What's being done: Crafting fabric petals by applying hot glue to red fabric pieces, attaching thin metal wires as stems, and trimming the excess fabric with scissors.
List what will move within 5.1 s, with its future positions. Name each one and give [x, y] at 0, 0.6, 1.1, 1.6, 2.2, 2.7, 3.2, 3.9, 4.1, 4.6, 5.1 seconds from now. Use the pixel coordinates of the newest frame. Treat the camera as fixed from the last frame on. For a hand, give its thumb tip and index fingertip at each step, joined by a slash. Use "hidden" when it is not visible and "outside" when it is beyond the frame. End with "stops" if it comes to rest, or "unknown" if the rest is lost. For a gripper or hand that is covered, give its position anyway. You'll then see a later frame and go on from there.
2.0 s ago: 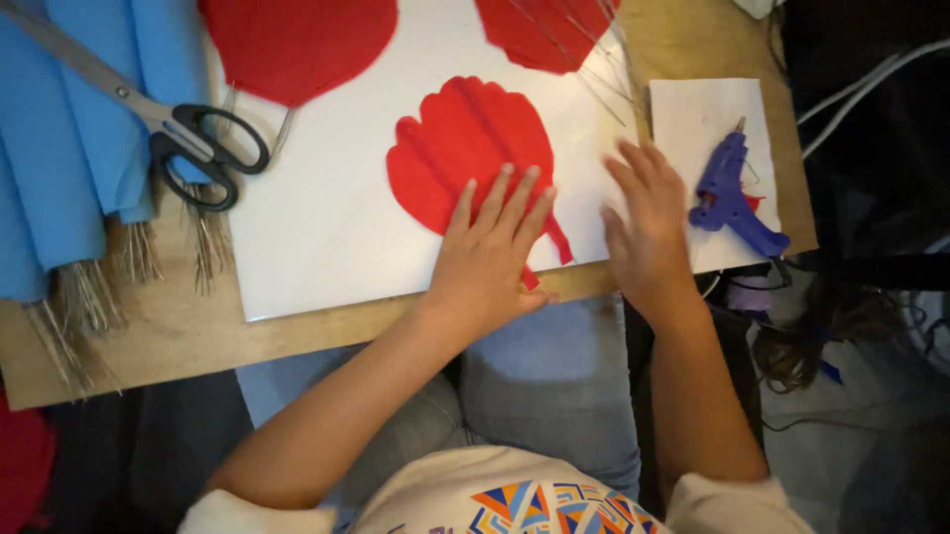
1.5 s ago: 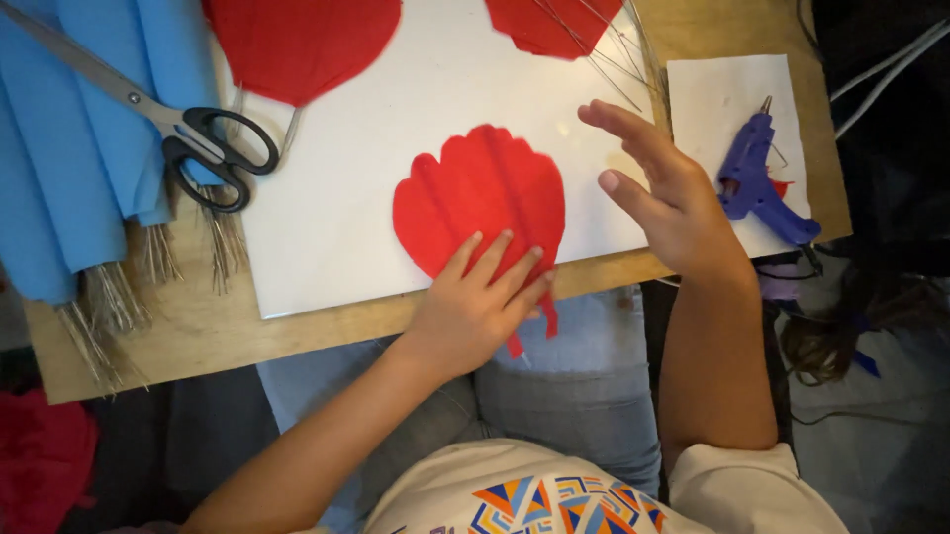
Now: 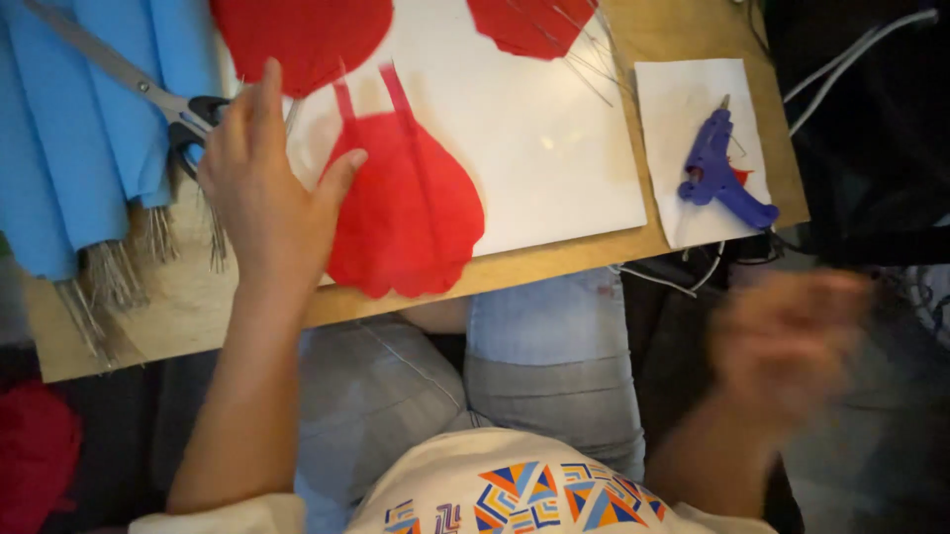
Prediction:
red fabric petal with two wires: [401, 205] [390, 196] [393, 194] [388, 236] [469, 303] [431, 301] [426, 262] [419, 272] [420, 276] [427, 210] [396, 158]
black-handled scissors: [163, 101] [163, 101] [163, 101] [163, 101] [163, 101] [163, 101] [163, 101] [163, 101] [153, 97] [439, 20] [595, 166]
left hand: [367, 163]/[284, 78] [507, 286]/[510, 265] [445, 290]/[407, 182] [353, 308]/[394, 266] [355, 351]/[302, 281] [427, 269]/[432, 269] [398, 229]/[415, 213] [398, 238]/[397, 196] [393, 237]/[399, 214] [402, 183]/[386, 90] [398, 120]/[439, 49]
right hand: [811, 346]/[854, 293] [552, 327]/[542, 240] [525, 219]/[542, 224] [547, 181]/[540, 158] [515, 259]/[509, 250] [511, 254]/[505, 281] [701, 273]/[699, 247] [189, 148]/[197, 116] [199, 127]/[173, 102] [432, 55]/outside [607, 214]/[598, 160]

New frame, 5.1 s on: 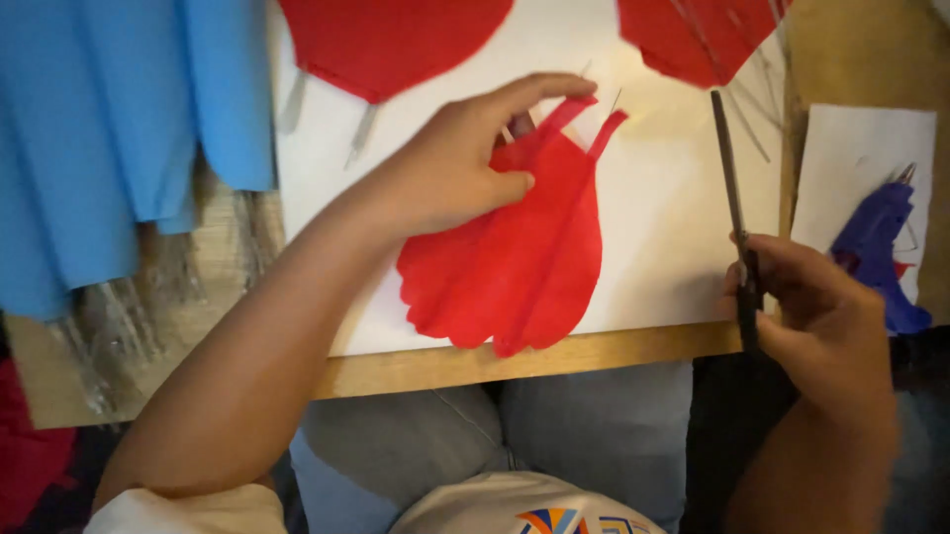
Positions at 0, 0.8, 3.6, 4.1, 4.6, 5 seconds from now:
black-handled scissors: [742, 252] [668, 285] [636, 169] [638, 177] [715, 160] [795, 143]
left hand: [508, 178]/[589, 86] [512, 150]/[500, 100] unknown
right hand: [742, 313]/[747, 244] [696, 331]/[677, 271] [669, 223]/[648, 141] [651, 208]/[646, 160] unknown

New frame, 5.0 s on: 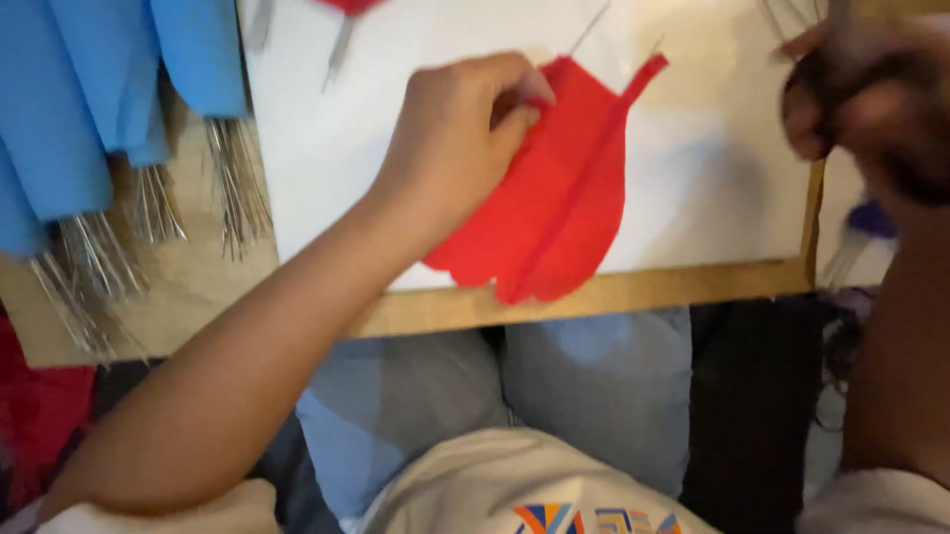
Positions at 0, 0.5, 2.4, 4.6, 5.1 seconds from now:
red fabric petal with two wires: [545, 190] [545, 190] [521, 186] [546, 210] [546, 210]
black-handled scissors: [834, 62] [925, 317] [709, 255] [828, 223] [892, 284]
left hand: [518, 116]/[547, 112] [460, 265]/[469, 248] [623, 81]/[638, 86] unknown
right hand: [835, 141]/[812, 62] outside/[904, 295] [713, 302]/[716, 244] [785, 282]/[826, 199] unknown

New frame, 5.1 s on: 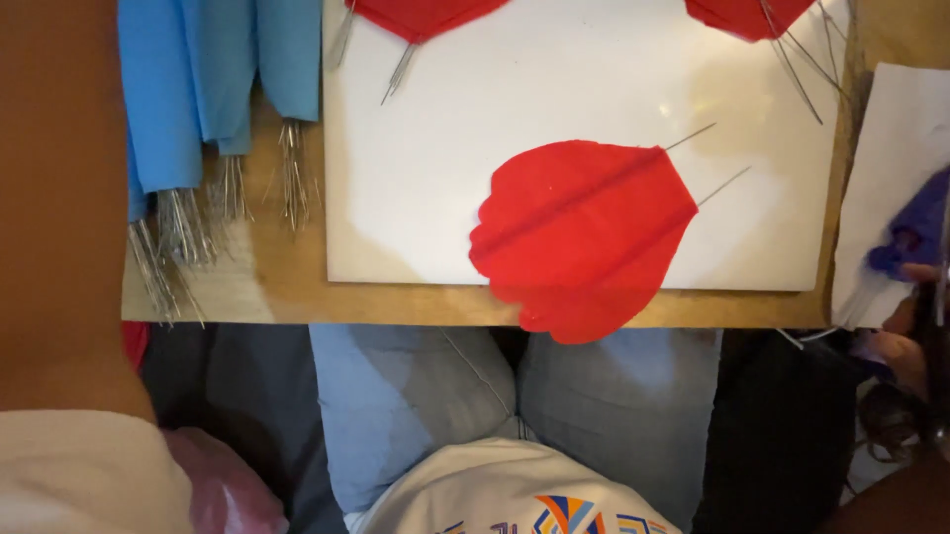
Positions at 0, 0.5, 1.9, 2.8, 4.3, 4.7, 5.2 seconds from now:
red fabric petal with two wires: [579, 237] [579, 237] [669, 367] [632, 392] [632, 374] stops
black-handled scissors: [947, 339] outside [911, 374] [763, 400] [774, 391] [776, 389] [786, 385]

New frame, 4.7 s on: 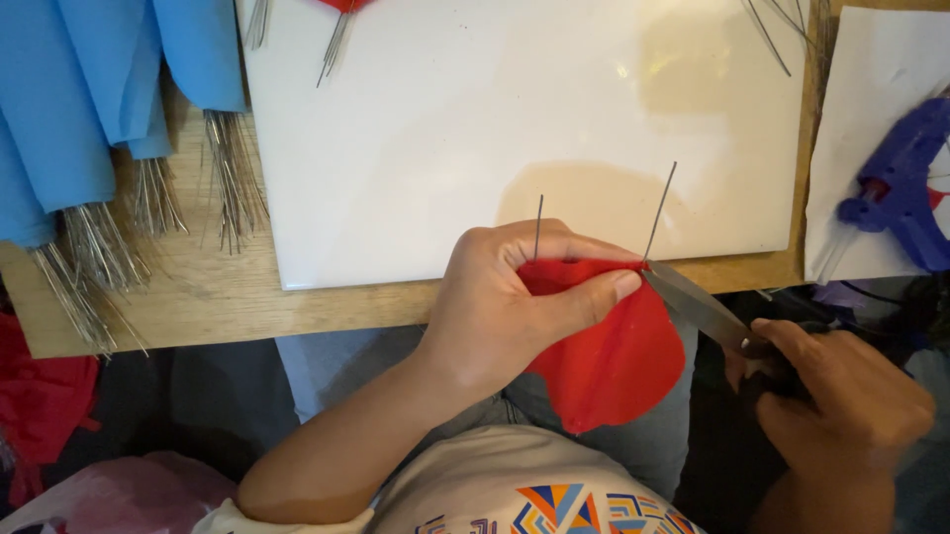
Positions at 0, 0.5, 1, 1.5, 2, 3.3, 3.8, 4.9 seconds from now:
red fabric petal with two wires: [606, 347] [607, 352] [621, 350] [622, 351] [623, 346] [550, 333] [470, 371] [562, 441]
black-handled scissors: [750, 349] [759, 342] [753, 340] [742, 349] [741, 350] [725, 236] [818, 306] [698, 317]
left hand: [629, 279]/[636, 265] [627, 276]/[632, 265] [625, 273]/[632, 263] [631, 283]/[638, 266] [633, 281]/[639, 267] [551, 283]/[550, 259] [546, 294]/[545, 275] [635, 434]/[612, 255]
right hand: [785, 350]/[759, 325] [766, 336]/[764, 319] [724, 337]/[758, 329] [725, 337]/[741, 337] [725, 337]/[742, 335] [628, 297]/[667, 244] [719, 321]/[776, 278] [612, 377]/[631, 328]

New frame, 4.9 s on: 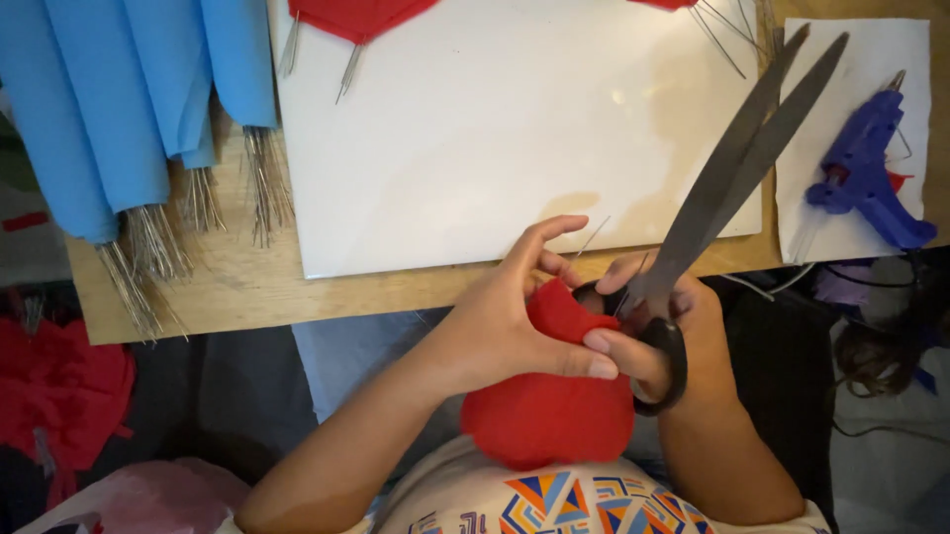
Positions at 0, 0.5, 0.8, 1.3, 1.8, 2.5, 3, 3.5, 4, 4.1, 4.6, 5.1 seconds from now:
red fabric petal with two wires: [549, 389] [534, 345] [548, 318] [565, 307] [565, 304] [567, 302] [565, 303] [566, 311] [571, 315] [572, 319] [567, 327] [514, 297]
black-handled scissors: [663, 274] [688, 283] [639, 331] [628, 302] [627, 302] [627, 301] [633, 308] [630, 308] [633, 304] [629, 302] [630, 317] [694, 293]
left hand: [604, 365]/[587, 227] [567, 294]/[570, 283] [563, 260]/[558, 253] [568, 244]/[573, 236] [574, 248]/[577, 243] [574, 249]/[573, 239] [582, 249]/[577, 244] [584, 260]/[579, 258] [585, 257]/[578, 256] [584, 260]/[579, 259] [580, 269]/[577, 266] [491, 221]/[496, 199]
right hand: [592, 332]/[608, 291] [636, 339]/[650, 287] [618, 380]/[619, 343] [602, 371]/[604, 337] [602, 375]/[603, 334] [601, 369]/[606, 335] [610, 385]/[617, 362] [605, 380]/[608, 345] [608, 389]/[611, 346] [609, 388]/[615, 356] [604, 389]/[608, 360] [651, 327]/[666, 307]

